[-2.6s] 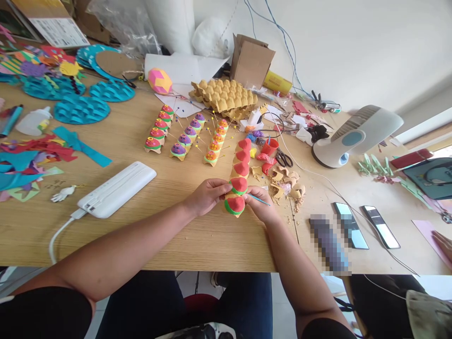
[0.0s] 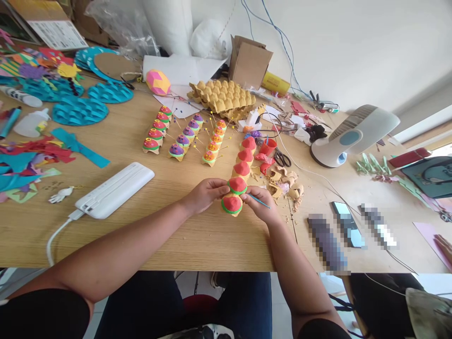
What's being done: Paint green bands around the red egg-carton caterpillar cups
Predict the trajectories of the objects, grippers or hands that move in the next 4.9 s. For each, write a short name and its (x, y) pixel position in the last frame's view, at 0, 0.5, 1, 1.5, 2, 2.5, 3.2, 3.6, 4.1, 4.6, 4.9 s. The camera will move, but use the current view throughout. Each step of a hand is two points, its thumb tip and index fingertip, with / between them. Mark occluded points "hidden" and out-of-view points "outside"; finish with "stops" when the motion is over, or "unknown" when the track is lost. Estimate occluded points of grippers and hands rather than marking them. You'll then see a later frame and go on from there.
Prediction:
left hand: (230, 187)/(233, 192) (227, 176)/(236, 186) (230, 180)/(238, 188) (230, 180)/(240, 189) (226, 177)/(235, 186) (231, 187)/(237, 189) (230, 187)/(237, 187) (229, 181)/(234, 187) (230, 183)/(236, 188) stops
right hand: (240, 196)/(239, 199) (235, 197)/(237, 201) (233, 196)/(246, 200) (233, 197)/(244, 201) (237, 195)/(236, 194) (238, 192)/(238, 193) (239, 191)/(240, 193) (246, 188)/(241, 191) stops

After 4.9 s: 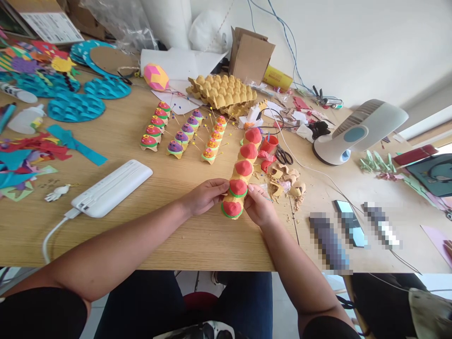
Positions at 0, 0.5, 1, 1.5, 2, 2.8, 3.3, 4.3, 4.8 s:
left hand: (230, 184)/(237, 188) (229, 183)/(237, 187) (229, 181)/(236, 186) (228, 182)/(238, 184) (230, 193)/(239, 187) stops
right hand: (249, 186)/(244, 190) (248, 183)/(241, 190) (249, 181)/(243, 191) (249, 194)/(252, 194) (255, 194)/(259, 193) (244, 192)/(247, 195) stops

